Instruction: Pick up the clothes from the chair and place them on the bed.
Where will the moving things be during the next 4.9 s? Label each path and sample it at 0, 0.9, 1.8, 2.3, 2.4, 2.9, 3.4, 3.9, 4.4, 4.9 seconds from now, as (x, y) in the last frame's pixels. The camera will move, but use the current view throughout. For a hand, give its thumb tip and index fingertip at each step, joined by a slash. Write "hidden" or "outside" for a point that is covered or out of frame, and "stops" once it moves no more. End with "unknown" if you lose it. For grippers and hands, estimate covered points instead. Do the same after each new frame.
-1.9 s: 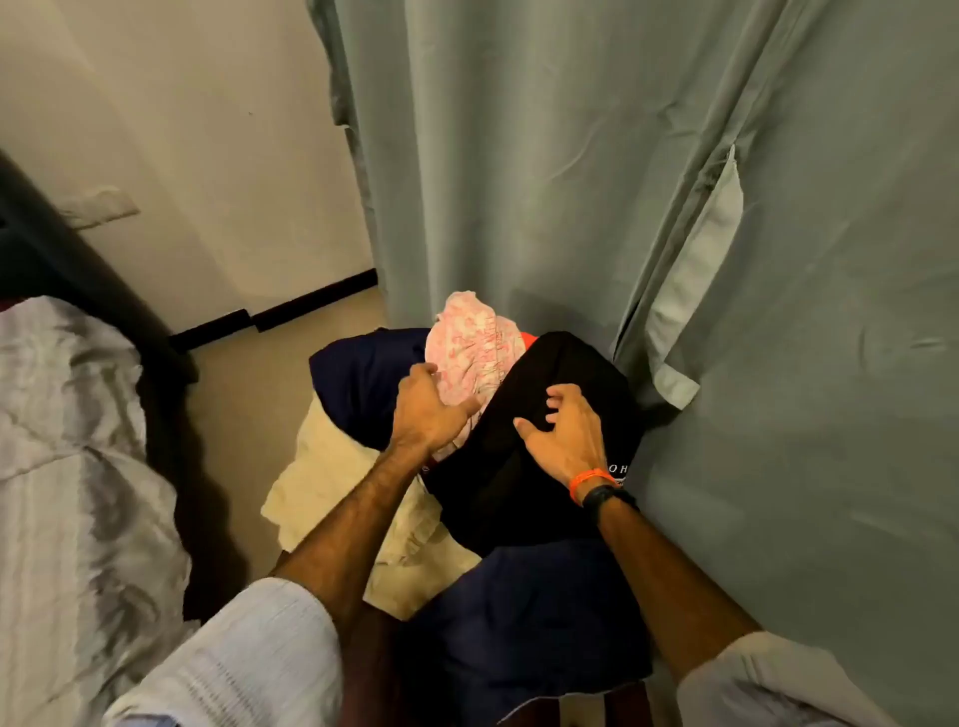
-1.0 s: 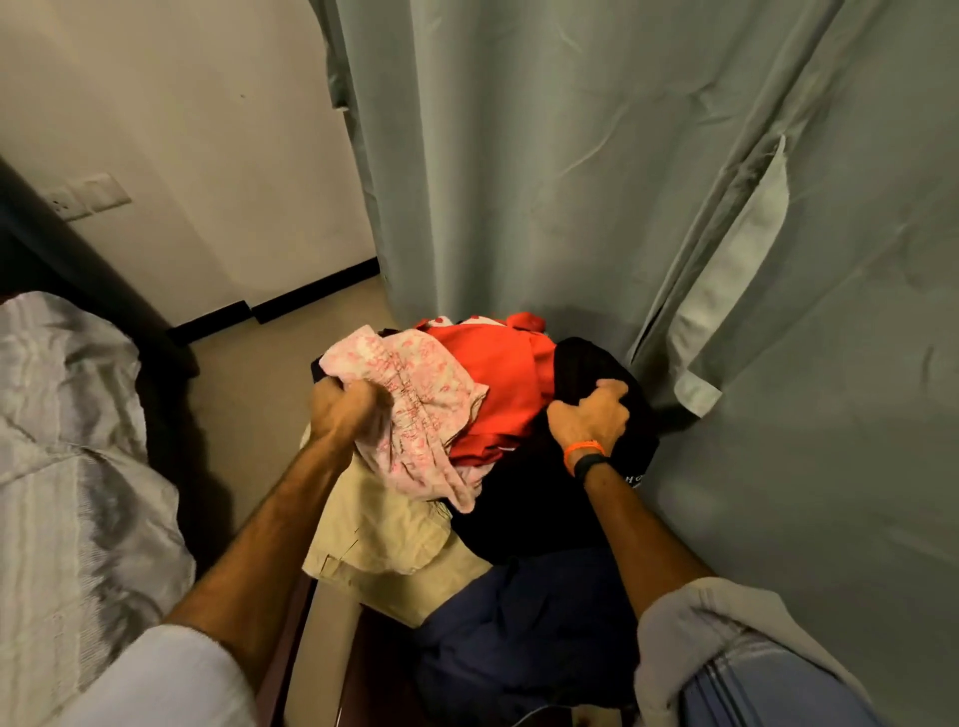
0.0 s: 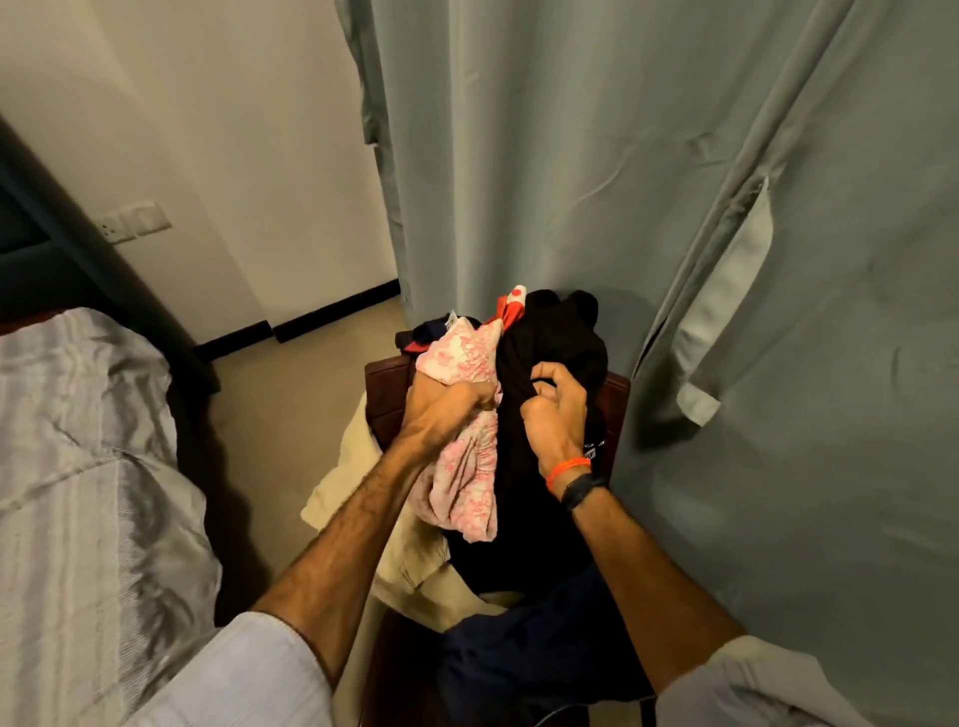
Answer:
bundle of pink, black and red clothes: (502, 420) (351, 421) outside outside outside stops
beige trousers: (402, 532) (402, 532) (402, 532) (402, 532) (402, 532) (402, 532) (402, 532) (402, 532) (339, 486) (379, 492)

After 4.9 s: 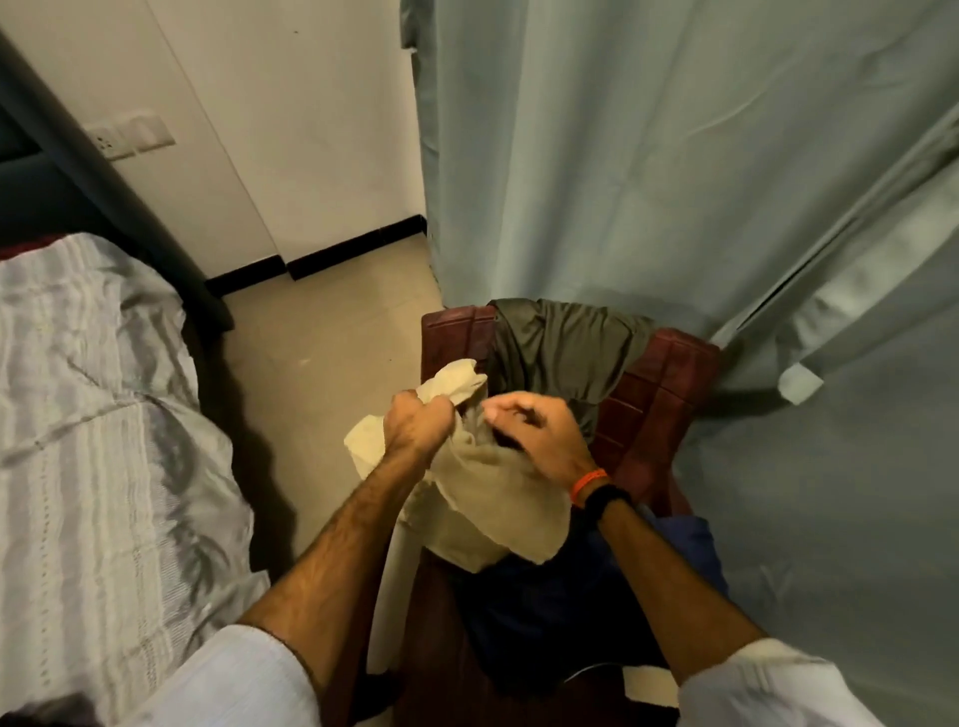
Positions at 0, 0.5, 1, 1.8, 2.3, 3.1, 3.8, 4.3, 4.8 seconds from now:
beige trousers: (472, 480) (466, 476) (465, 516) (553, 713) (580, 702) (620, 712) outside outside hidden
olive green garment: (566, 352) (565, 344) (525, 353) (630, 609) (630, 597) (641, 587) outside hidden hidden
navy garment with white piping: (577, 600) (577, 600) (577, 600) (577, 600) (680, 579) (736, 635) outside outside hidden
left hand: (440, 404)/(422, 398) (463, 403)/(433, 389) (521, 480)/(481, 343) (633, 657)/(620, 608) (623, 630)/(611, 580) (657, 644)/(618, 586) outside unknown
right hand: (484, 413)/(485, 409) (523, 360)/(543, 372) (527, 445)/(563, 442) (706, 661)/(708, 641) (678, 637)/(670, 566) (718, 626)/(733, 615) outside unknown

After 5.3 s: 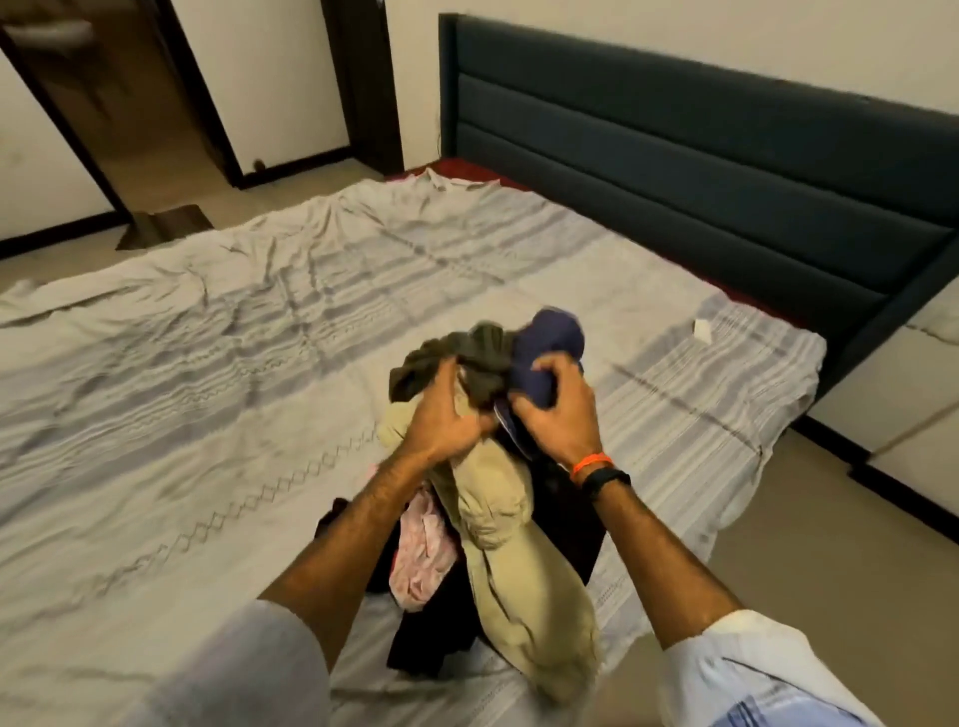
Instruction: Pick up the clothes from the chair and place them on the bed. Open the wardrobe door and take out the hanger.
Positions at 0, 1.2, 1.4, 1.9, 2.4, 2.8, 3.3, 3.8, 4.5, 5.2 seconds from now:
beige trousers: (506, 540) (477, 573) (477, 573) hidden hidden hidden hidden hidden hidden hidden
olive green garment: (462, 360) (478, 466) (478, 466) hidden hidden hidden hidden hidden hidden hidden
navy garment with white piping: (544, 367) (579, 498) (579, 498) hidden hidden hidden hidden hidden hidden hidden
left hand: (506, 415)/(476, 356) (272, 618)/(232, 593) outside unknown
right hand: (512, 398)/(531, 375) (316, 592)/(307, 557) outside unknown

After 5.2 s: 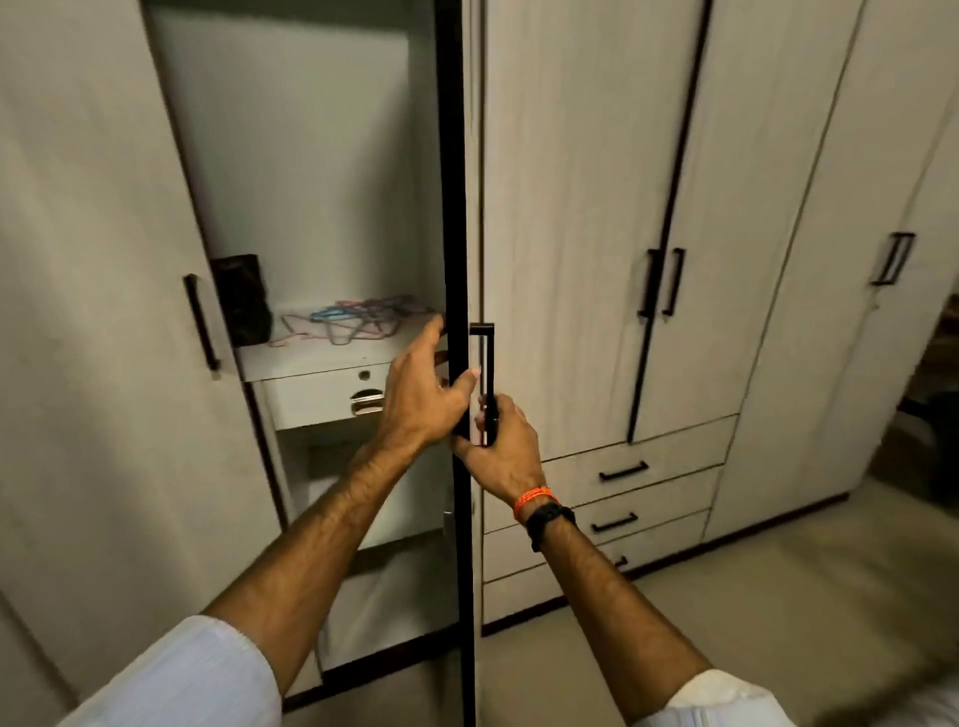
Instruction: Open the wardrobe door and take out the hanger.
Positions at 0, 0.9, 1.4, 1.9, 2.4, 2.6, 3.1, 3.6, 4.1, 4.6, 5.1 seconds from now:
right wardrobe door with paper notice: (465, 360) (563, 343) (464, 324) stops
left wardrobe door: (112, 375) (112, 375) (112, 375) (112, 375) outside outside outside outside hidden outside outside
left hand: (479, 368)/(445, 315) (565, 399)/(539, 344) (294, 390)/(269, 366) (199, 334)/(176, 314) (211, 330)/(199, 313) (192, 340)/(179, 326) outside outside outside outside (217, 387)/(204, 379)
right hand: (448, 434)/(478, 397) (596, 423)/(621, 374) (339, 420)/(340, 386) (229, 374)/(245, 345) (223, 378)/(235, 349) (202, 388)/(220, 363) outside/(13, 472) outside outside outside (271, 385)/(279, 379)

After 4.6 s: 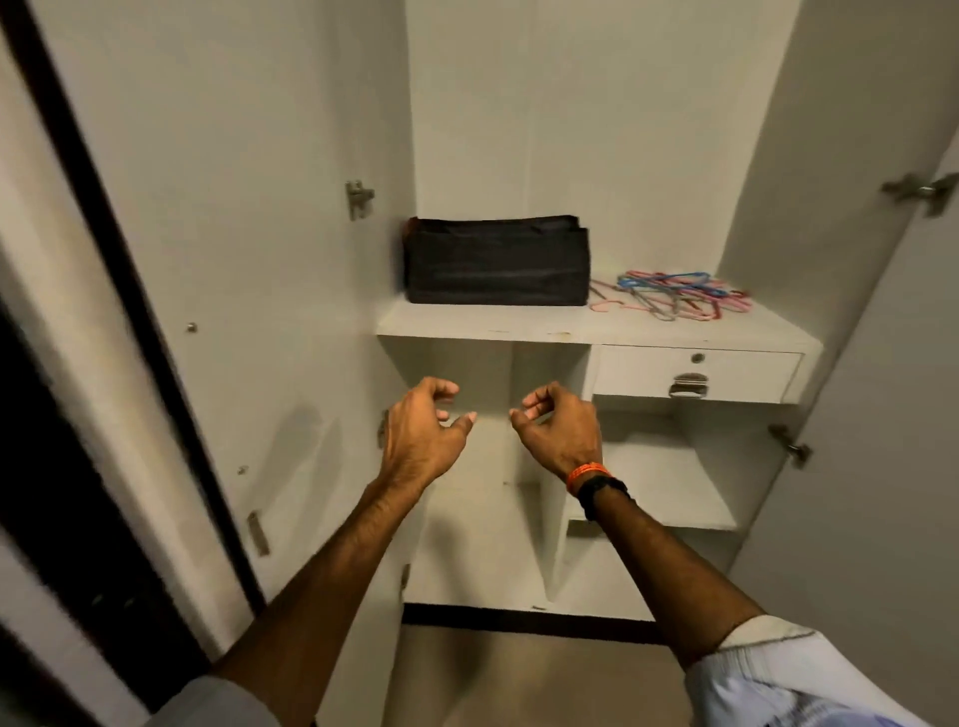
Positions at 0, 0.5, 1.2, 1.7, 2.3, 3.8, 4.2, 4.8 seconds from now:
blue hanger: (667, 283) (667, 283) (667, 283) (667, 283) (665, 271) (665, 262) stops
grey-green hanger: (656, 301) (656, 301) (656, 301) (656, 301) (654, 297) (670, 291) (674, 296) (680, 293)
bright pink hanger: (716, 295) (716, 295) (716, 295) (716, 295) (716, 295) (696, 256) (705, 255) (713, 245)
pale pink hanger: (622, 298) (622, 298) (622, 298) (622, 298) (651, 291) (677, 274) (686, 272) (697, 258)
red hanger: (704, 304) (704, 304) (704, 304) (704, 304) (704, 304) (692, 289) (699, 288) (702, 279)
left hand: (474, 410)/(456, 389) (634, 352)/(617, 341) (654, 288)/(642, 284) (655, 298)/(632, 289) (659, 286)/(648, 286) (686, 261)/(675, 282) (690, 269)/(674, 291) (692, 274)/(694, 276)
right hand: (516, 409)/(526, 407) (681, 360)/(689, 354) (693, 293)/(703, 289) (674, 292)/(698, 280) (668, 287)/(690, 290) (672, 293)/(688, 290) (685, 296)/(694, 291) (689, 288)/(687, 284)

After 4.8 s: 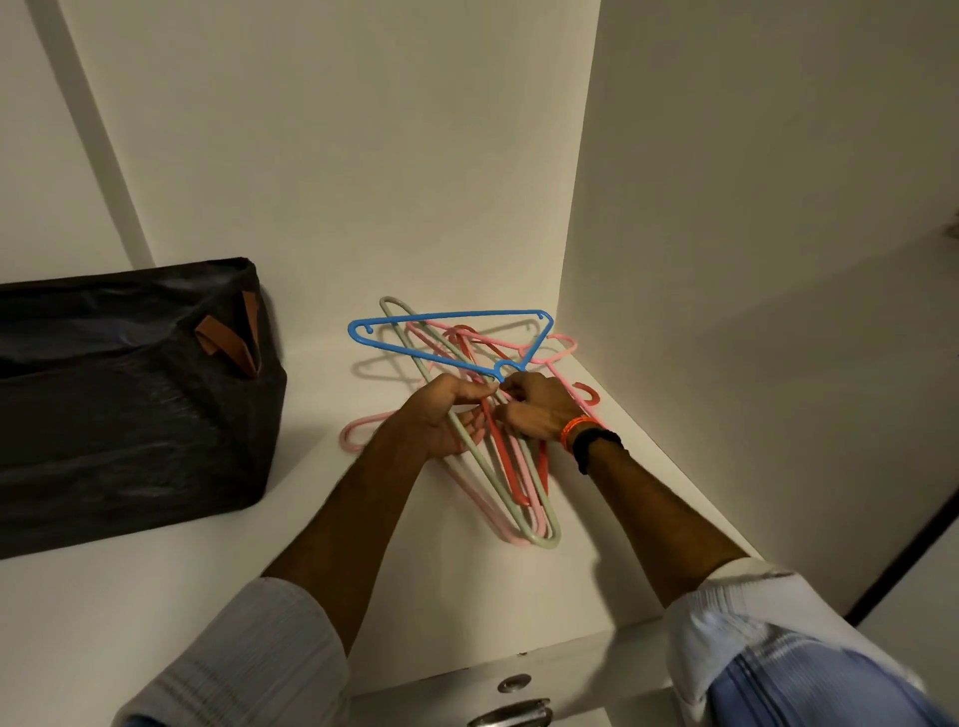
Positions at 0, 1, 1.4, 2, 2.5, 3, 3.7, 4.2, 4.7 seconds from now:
blue hanger: (462, 337) (470, 357) (453, 343) (432, 307) (368, 304) (416, 328) (357, 311) (361, 284) (356, 291)
grey-green hanger: (482, 427) (474, 439) (474, 439) (464, 429) (475, 360) (428, 352) (394, 336) (398, 311) (387, 320)
bright pink hanger: (517, 364) (546, 384) (546, 384) (546, 384) (546, 384) (546, 384) (507, 355) (493, 347) (487, 286)
pale pink hanger: (465, 447) (454, 464) stops
left hand: (497, 391)/(503, 394) (456, 393)/(447, 348) (437, 365)/(433, 355) (381, 316)/(370, 317) (358, 332)/(347, 326) (440, 309)/(441, 326) (373, 295)/(388, 303) (375, 265)/(397, 273) (368, 276)/(383, 285)
right hand: (502, 409)/(500, 392) (500, 399)/(514, 396) (523, 369)/(543, 349) (453, 388)/(482, 394) (456, 344)/(460, 365) (441, 314)/(427, 335) (513, 361)/(519, 366) (481, 352)/(485, 348) (512, 294)/(511, 306)

